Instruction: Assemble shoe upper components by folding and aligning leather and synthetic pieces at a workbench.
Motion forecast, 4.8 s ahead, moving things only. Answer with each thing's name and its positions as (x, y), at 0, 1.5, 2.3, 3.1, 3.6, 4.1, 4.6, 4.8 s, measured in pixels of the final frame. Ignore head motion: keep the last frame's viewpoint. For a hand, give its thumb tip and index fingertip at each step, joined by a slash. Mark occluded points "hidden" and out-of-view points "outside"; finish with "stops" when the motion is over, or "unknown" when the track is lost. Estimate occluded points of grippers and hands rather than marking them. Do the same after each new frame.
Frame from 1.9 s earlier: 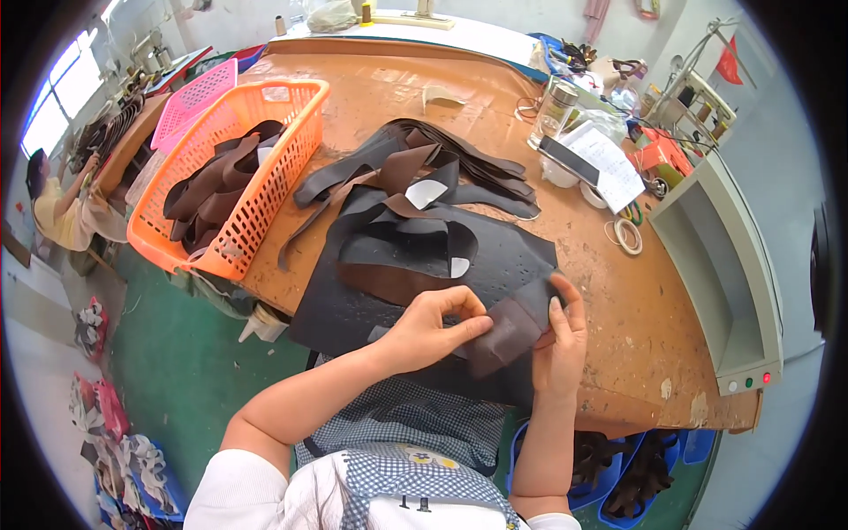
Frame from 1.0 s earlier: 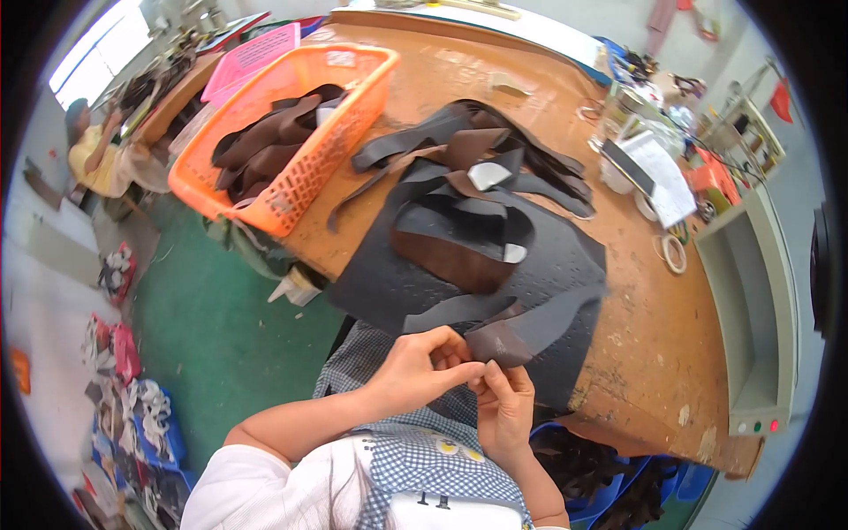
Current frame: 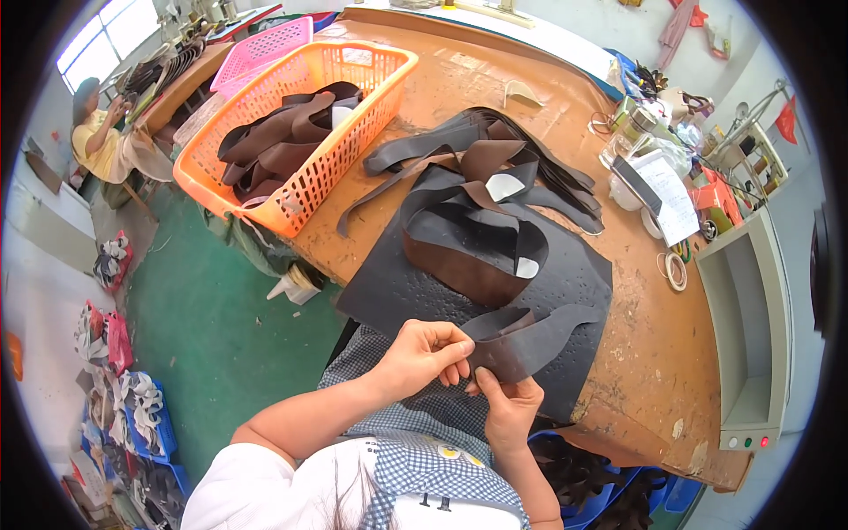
long brown leather strip with grey backing: (504, 347) (454, 330) (455, 332) (457, 329) (449, 346) (494, 354) (497, 326) (495, 323)
brown leather loop with white patch: (472, 257) (477, 319) (482, 322) (483, 322) (469, 335) (523, 354) (528, 322) (526, 320)
left hand: (470, 343)/(470, 354) (445, 339)/(445, 321) (452, 337)/(458, 319) (447, 338)/(445, 325) (438, 355)/(439, 338) (472, 359)/(480, 346) (464, 346)/(483, 324) (459, 343)/(481, 320)
right hand: (479, 372)/(485, 357) (466, 345)/(467, 319) (470, 347)/(470, 322) (475, 339)/(483, 316) (473, 341)/(474, 318) (520, 377)/(526, 349) (510, 327)/(521, 310) (506, 323)/(517, 310)

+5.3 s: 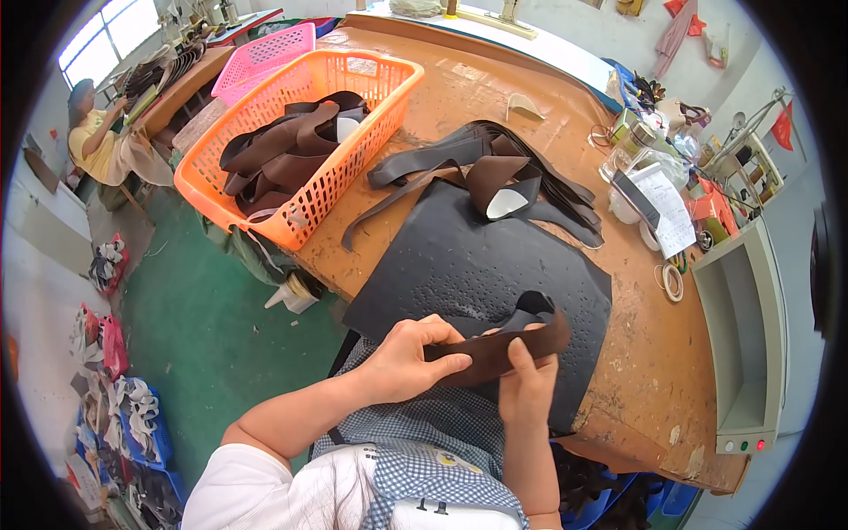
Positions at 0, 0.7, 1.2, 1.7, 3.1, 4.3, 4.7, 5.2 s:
long brown leather strip with grey backing: (493, 342) (499, 341) (521, 317) (495, 328) (486, 340) (497, 321) (477, 319) (487, 311)
brown leather loop with white patch: (519, 344) (525, 336) (560, 284) (517, 316) (519, 328) (514, 331) (505, 336) (506, 318)
left hand: (466, 363)/(460, 354) (461, 359)/(473, 344) (498, 323)/(506, 313) (471, 334)/(469, 323) (462, 350)/(459, 337) (480, 336)/(476, 340) (462, 313)/(452, 312) (464, 317)/(464, 318)
right hand: (511, 344)/(523, 328) (499, 339)/(508, 330) (572, 316)/(573, 296) (526, 336)/(536, 318) (503, 345)/(519, 327) (473, 359)/(490, 335) (459, 392)/(474, 349) (470, 350)/(478, 329)

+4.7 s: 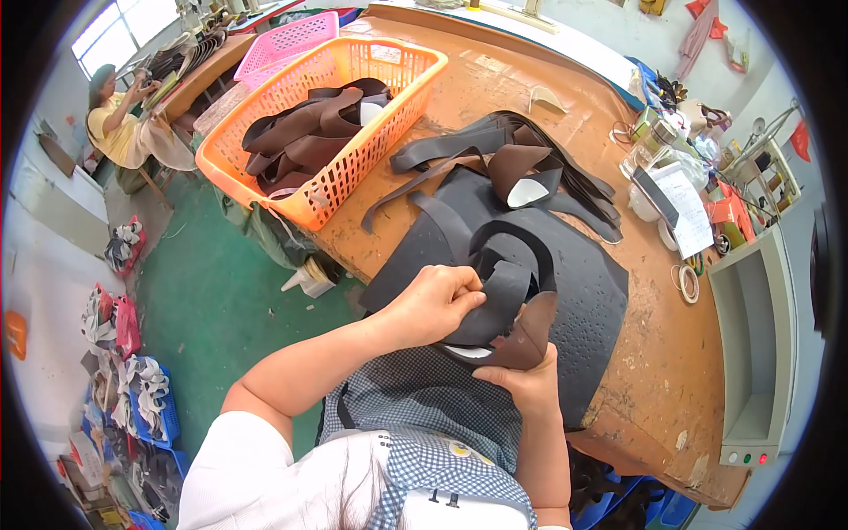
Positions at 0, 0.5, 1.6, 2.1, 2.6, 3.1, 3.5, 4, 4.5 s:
long brown leather strip with grey backing: (496, 305) (505, 297) (503, 298) (493, 313) (497, 317) (500, 317) (498, 317) (497, 321) (512, 340)
brown leather loop with white patch: (522, 323) (524, 305) (524, 299) (525, 304) (530, 303) (532, 306) (531, 306) (529, 307) (542, 324)
left hand: (480, 298)/(471, 297) (483, 302)/(482, 304) (483, 327)/(483, 312) (476, 334)/(477, 320) (482, 332)/(482, 322) (483, 334)/(479, 330) (479, 334)/(475, 333) (483, 339)/(481, 333) (490, 362)/(491, 345)
right hand: (473, 378)/(491, 335) (487, 335)/(495, 315) (491, 329)/(503, 312) (519, 319)/(532, 301) (524, 315)/(538, 293) (529, 317)/(543, 300) (523, 315)/(540, 300) (520, 318)/(539, 301) (536, 329)/(560, 313)

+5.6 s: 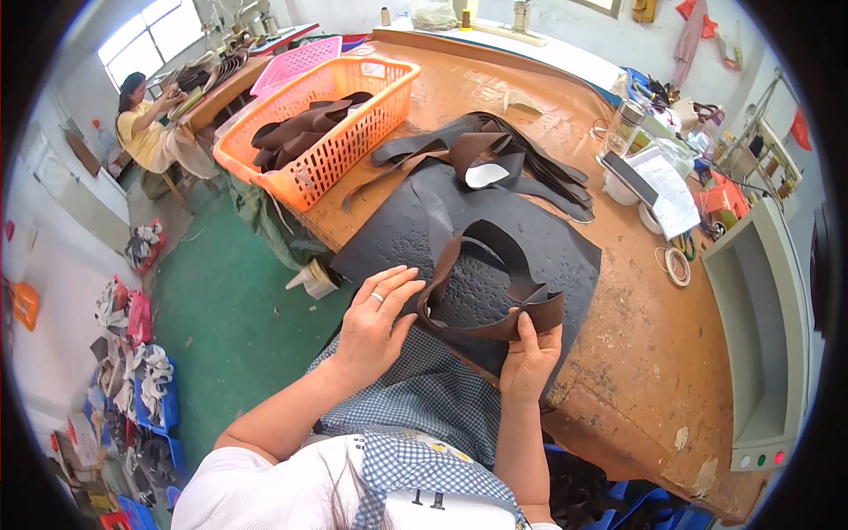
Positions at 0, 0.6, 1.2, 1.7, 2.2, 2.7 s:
long brown leather strip with grey backing: (474, 329) (477, 327) (491, 325) stops
brown leather loop with white patch: (498, 305) (503, 303) (522, 313) (523, 315) stops
left hand: (409, 317)/(420, 285) (411, 316)/(433, 288) (457, 325)/(464, 307) stops
right hand: (523, 316)/(539, 296) (529, 314)/(542, 298) (572, 307)/(583, 297) stops

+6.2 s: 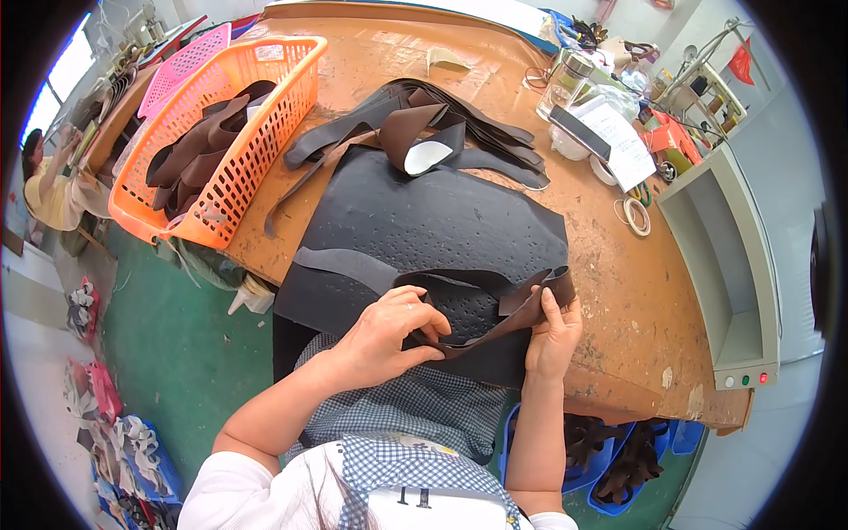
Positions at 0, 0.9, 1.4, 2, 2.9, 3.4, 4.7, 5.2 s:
long brown leather strip with grey backing: (472, 342) (471, 341) (472, 341) (475, 342) (478, 336) (463, 299) (411, 315) (392, 342)
brown leather loop with white patch: (504, 318) (505, 318) (505, 318) (504, 318) (492, 298) (426, 288) (435, 304) (425, 318)
right hand: (547, 291)/(555, 279) (546, 291)/(555, 278) (546, 291)/(555, 276) (546, 291)/(555, 279) (446, 376)/(452, 340) (442, 362)/(453, 346) (427, 382)/(424, 362) (430, 386)/(423, 367)

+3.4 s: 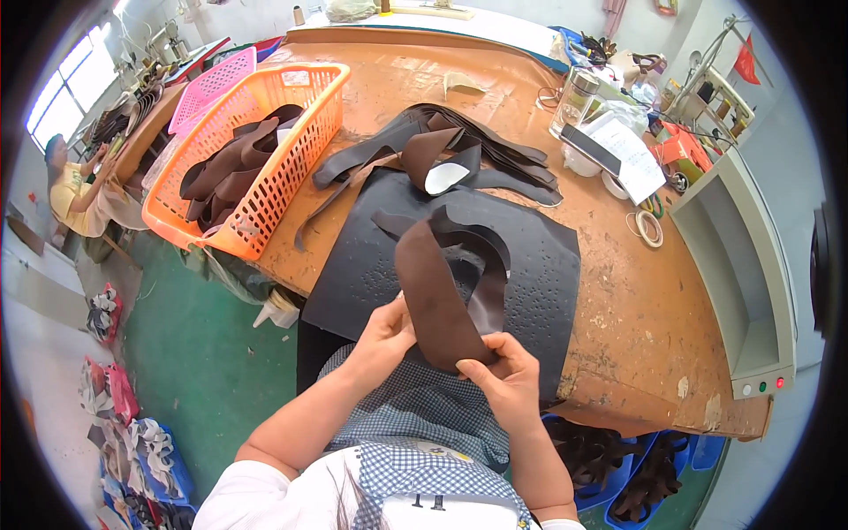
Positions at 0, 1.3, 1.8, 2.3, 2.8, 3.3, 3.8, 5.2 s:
long brown leather strip with grey backing: (480, 307) (431, 323) (413, 349) (415, 362) (410, 355) (417, 339) (438, 336) (441, 310)
brown leather loop with white patch: (445, 297) (454, 313) (445, 327) (442, 340) (447, 324) (432, 294) (447, 298) (455, 304)
left hand: (429, 318)/(438, 293) (408, 368)/(409, 348) (385, 389)/(386, 368) (370, 392)/(374, 371) (380, 342)/(382, 320) (383, 294)/(388, 284) (407, 324)/(415, 300) (383, 287)/(401, 285)
right hand: (459, 366)/(469, 351) (445, 388)/(443, 368) (448, 392)/(442, 373) (446, 395)/(429, 367) (458, 384)/(444, 357) (503, 280)/(515, 265) (426, 300)/(422, 309) (438, 337)/(420, 323)

